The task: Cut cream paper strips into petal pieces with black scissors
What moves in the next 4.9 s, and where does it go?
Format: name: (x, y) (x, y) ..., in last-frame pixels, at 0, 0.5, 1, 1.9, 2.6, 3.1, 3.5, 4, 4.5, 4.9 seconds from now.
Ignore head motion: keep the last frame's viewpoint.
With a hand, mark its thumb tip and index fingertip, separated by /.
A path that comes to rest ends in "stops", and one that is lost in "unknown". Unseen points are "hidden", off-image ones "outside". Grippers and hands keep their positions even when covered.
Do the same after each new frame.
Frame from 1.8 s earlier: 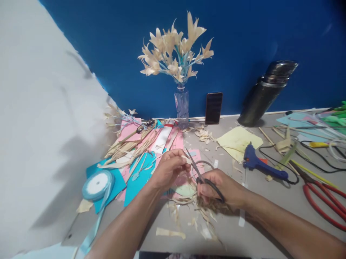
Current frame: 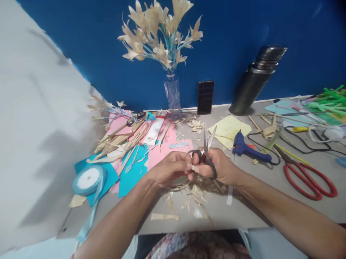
black-handled scissors: (206, 154) (210, 153) (212, 152) (193, 160) (193, 160) (192, 160) (191, 160) (192, 160) (190, 163) (190, 164)
small cream paper piece: (194, 168) (195, 167) (193, 152) (183, 144) (184, 145) (183, 144) (183, 145) (183, 145) (180, 149) (180, 149)
left hand: (194, 168)/(189, 170) (195, 165)/(189, 169) (197, 158)/(192, 157) (185, 147)/(180, 145) (186, 148)/(181, 147) (187, 148)/(181, 148) (186, 148)/(181, 148) (185, 149)/(180, 146) (181, 147)/(178, 150) (180, 147)/(178, 151)
right hand: (192, 173)/(197, 164) (192, 172)/(199, 164) (192, 161)/(198, 156) (190, 168)/(196, 181) (191, 168)/(195, 180) (190, 169)/(195, 181) (189, 169)/(196, 181) (187, 169)/(197, 181) (183, 177)/(194, 180) (183, 178)/(195, 182)

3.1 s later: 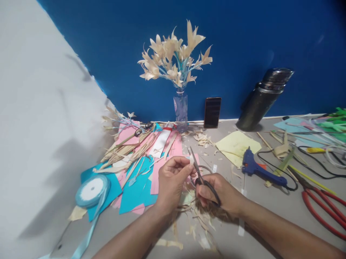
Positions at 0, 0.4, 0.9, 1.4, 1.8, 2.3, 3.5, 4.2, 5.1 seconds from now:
black-handled scissors: (201, 178) (200, 178) (200, 179) (199, 182) (198, 183) (199, 183) (213, 170) (215, 170) (224, 162)
small cream paper piece: (192, 160) (192, 161) (192, 161) (188, 165) (188, 165) (189, 165) (198, 177) (201, 183) (196, 160)
left hand: (195, 165)/(189, 164) (195, 165)/(189, 164) (194, 166)/(189, 162) (189, 163)/(186, 166) (188, 163)/(186, 167) (188, 163)/(186, 167) (200, 170)/(196, 174) (205, 176)/(199, 180) (200, 156)/(195, 159)
right hand: (199, 189)/(203, 202) (198, 189)/(204, 202) (196, 190)/(205, 203) (191, 197)/(202, 202) (191, 198)/(203, 203) (191, 197)/(203, 204) (198, 181)/(201, 175) (200, 181)/(204, 175) (207, 167)/(210, 168)

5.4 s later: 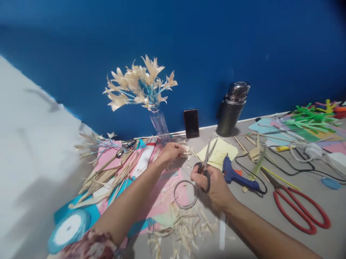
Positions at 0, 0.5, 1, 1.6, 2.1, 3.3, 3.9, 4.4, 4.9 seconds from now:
black-handled scissors: (204, 167) (192, 182) (173, 243) (273, 233) (268, 210) (208, 204) (202, 189) (200, 195) (211, 198)
short cream paper strip: hidden hidden hidden hidden hidden hidden hidden (156, 202) (167, 203)
left hand: (185, 151)/(184, 154) (191, 169)/(197, 168) (170, 235)/(185, 257) (158, 246)/(157, 244) (149, 258)/outside (181, 237)/(182, 232) (160, 207)/(161, 208) (155, 204)/(155, 199) (168, 208)/(168, 201)
right hand: (191, 174)/(194, 177) (186, 197)/(191, 201) outside (282, 248)/(279, 239) (283, 227)/(280, 220) (219, 214)/(215, 204) (206, 201)/(207, 190) (206, 201)/(207, 193) (212, 201)/(214, 192)

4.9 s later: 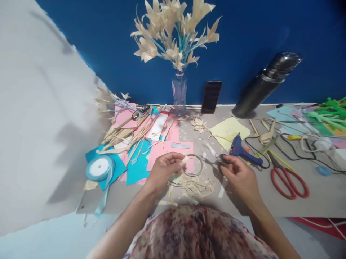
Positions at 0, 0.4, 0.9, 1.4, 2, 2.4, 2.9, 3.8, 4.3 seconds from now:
black-handled scissors: (218, 163) (214, 158) (207, 160) (215, 155) (214, 157) (213, 159) (209, 159) (212, 163) (216, 163)
short cream paper strip: (185, 160) (196, 166) (198, 177) (193, 167) (195, 168) (197, 171) (195, 170) (194, 178) (193, 170)
left hand: (186, 163)/(184, 159) (197, 167)/(193, 162) (200, 179)/(194, 180) (189, 166)/(192, 170) (192, 170)/(192, 167) (197, 170)/(193, 174) (195, 169)/(191, 173) (191, 175)/(188, 178) (192, 171)/(189, 176)
right hand: (220, 165)/(222, 160) (205, 170)/(205, 163) (199, 176)/(198, 170) (211, 165)/(207, 160) (199, 167)/(202, 159) (198, 171)/(200, 165) (198, 172)/(198, 166) (207, 173)/(201, 169) (206, 175)/(203, 169)

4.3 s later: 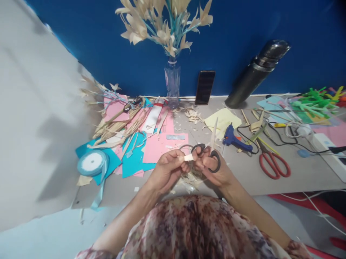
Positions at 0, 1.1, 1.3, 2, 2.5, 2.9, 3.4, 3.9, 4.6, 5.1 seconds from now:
black-handled scissors: (210, 149) (209, 149) (203, 151) (188, 169) (197, 151) (205, 151) (208, 154) (208, 154) (190, 172) (191, 174)
short cream paper strip: (188, 158) (187, 151) (184, 153) (171, 157) (181, 163) (187, 161) (185, 164) (181, 163) (175, 157) (176, 158)
left hand: (187, 158)/(184, 164) (191, 157)/(189, 156) (188, 154)/(186, 156) (174, 160)/(172, 164) (184, 166)/(181, 151) (181, 163)/(184, 160) (187, 167)/(184, 168) (183, 165)/(181, 168) (177, 160)/(174, 160) (178, 161)/(177, 160)
right hand: (200, 161)/(198, 156) (190, 152)/(194, 152) (187, 158)/(192, 154) (183, 179)/(198, 179) (185, 164)/(186, 158) (192, 157)/(194, 155) (194, 163)/(194, 162) (195, 163)/(195, 160) (188, 189)/(191, 188) (189, 189)/(195, 190)

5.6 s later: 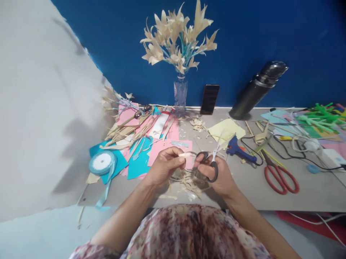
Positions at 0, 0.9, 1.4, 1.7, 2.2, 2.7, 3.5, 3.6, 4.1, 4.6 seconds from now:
black-handled scissors: (212, 158) (194, 169) (192, 171) (192, 172) (192, 172) (208, 159) (217, 162) (216, 160) (207, 157) (206, 160)
short cream paper strip: (185, 155) (185, 154) (185, 154) (185, 154) (185, 155) (192, 170) (196, 169) (195, 162) (196, 162) (191, 161)
left hand: (187, 160)/(183, 161) (186, 157)/(183, 160) (186, 156)/(182, 159) (186, 157)/(182, 160) (186, 158)/(183, 161) (193, 170)/(189, 173) (191, 169)/(188, 172) (193, 168)/(193, 166) (200, 165)/(200, 160) (194, 163)/(189, 166)
right hand: (197, 165)/(198, 164) (191, 176)/(192, 184) (189, 180)/(193, 190) (188, 180)/(194, 190) (185, 181)/(194, 188) (193, 167)/(195, 164) (197, 168)/(201, 166) (197, 164)/(201, 163) (201, 162)/(199, 161) (191, 165)/(196, 162)

